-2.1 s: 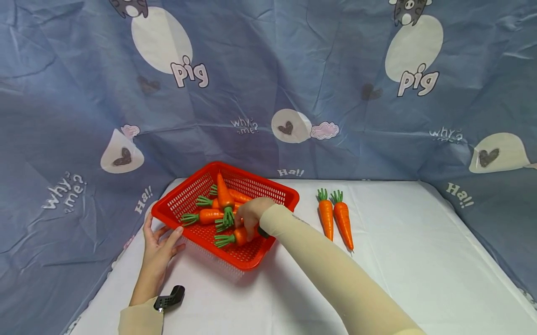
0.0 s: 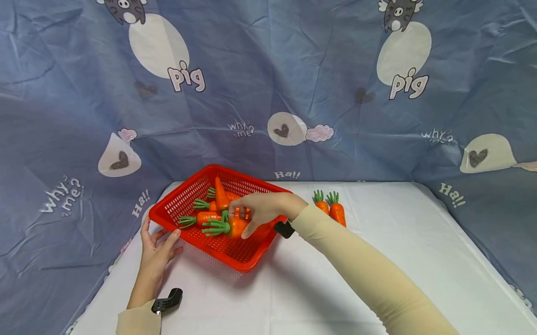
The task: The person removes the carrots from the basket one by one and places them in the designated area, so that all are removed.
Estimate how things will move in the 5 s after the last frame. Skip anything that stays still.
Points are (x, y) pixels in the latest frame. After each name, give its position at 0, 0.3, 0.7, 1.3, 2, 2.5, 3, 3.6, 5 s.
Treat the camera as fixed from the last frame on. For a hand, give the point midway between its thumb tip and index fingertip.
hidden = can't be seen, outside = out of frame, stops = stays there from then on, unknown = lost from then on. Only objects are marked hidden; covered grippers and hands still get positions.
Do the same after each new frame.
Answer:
orange toy carrot with green top: (241, 228) (240, 227) (240, 225) (243, 207) (255, 205) (266, 202) (282, 200) (304, 201) (338, 209)
right hand: (233, 230) (230, 229) (226, 223) (230, 201) (243, 193) (256, 191) (275, 187) (296, 187) (328, 194)

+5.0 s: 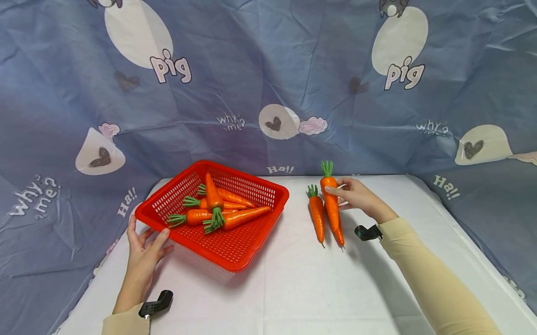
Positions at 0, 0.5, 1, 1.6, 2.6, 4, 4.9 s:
orange toy carrot with green top: (332, 205) (341, 205) (348, 214) (348, 218) (348, 220) stops
right hand: (322, 189) (332, 193) (340, 201) (341, 207) (342, 209) (344, 189) (285, 177)

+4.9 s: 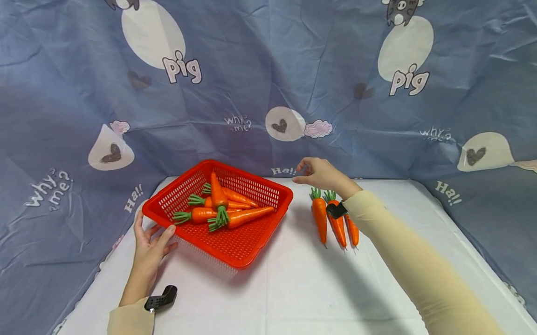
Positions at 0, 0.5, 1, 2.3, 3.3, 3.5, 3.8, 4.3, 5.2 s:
orange toy carrot with green top: (245, 217) (245, 217) (245, 217) (241, 220) (237, 227) (235, 227) (235, 224) (243, 215) (259, 206)
right hand: (290, 178) (251, 183) (235, 196) (232, 220) (229, 228) (227, 227) (226, 224) (234, 216) (250, 208)

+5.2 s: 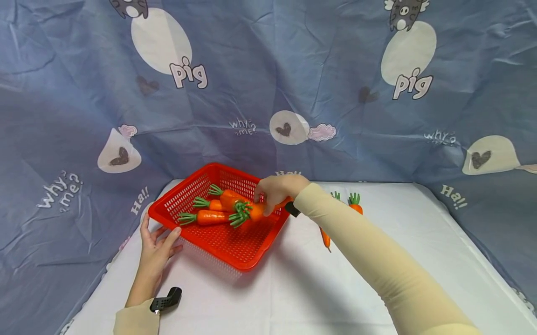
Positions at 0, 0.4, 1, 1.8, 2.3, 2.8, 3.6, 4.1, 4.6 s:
orange toy carrot with green top: (263, 208) (269, 207) (281, 200) (294, 195) (310, 190) (332, 184) (363, 192) (375, 206) (374, 219)
right hand: (255, 210) (261, 208) (270, 202) (282, 194) (297, 187) (319, 178) (354, 185) (367, 201) (369, 213)

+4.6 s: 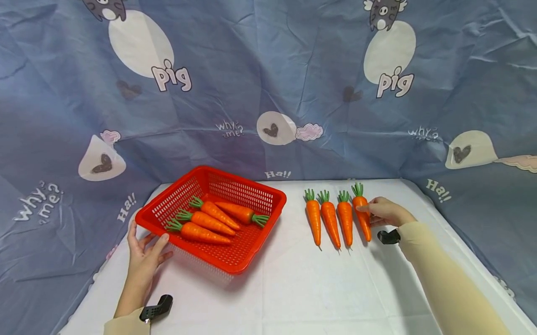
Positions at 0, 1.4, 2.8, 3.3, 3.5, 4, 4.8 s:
right hand: (357, 211) (356, 217) (354, 216) (354, 216) (355, 214) (355, 210) (338, 182)

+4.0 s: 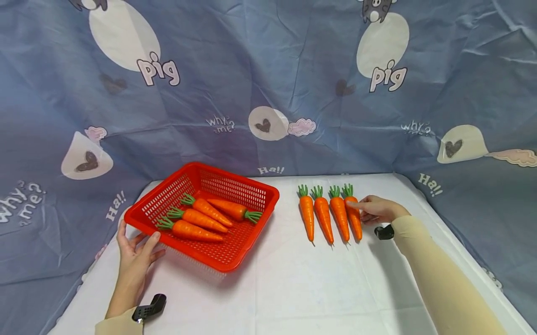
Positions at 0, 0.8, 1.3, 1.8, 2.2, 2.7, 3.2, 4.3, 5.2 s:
right hand: (349, 206) (332, 178) (299, 169) (267, 169) (241, 176) (215, 188) (199, 200) (187, 229) (191, 238)

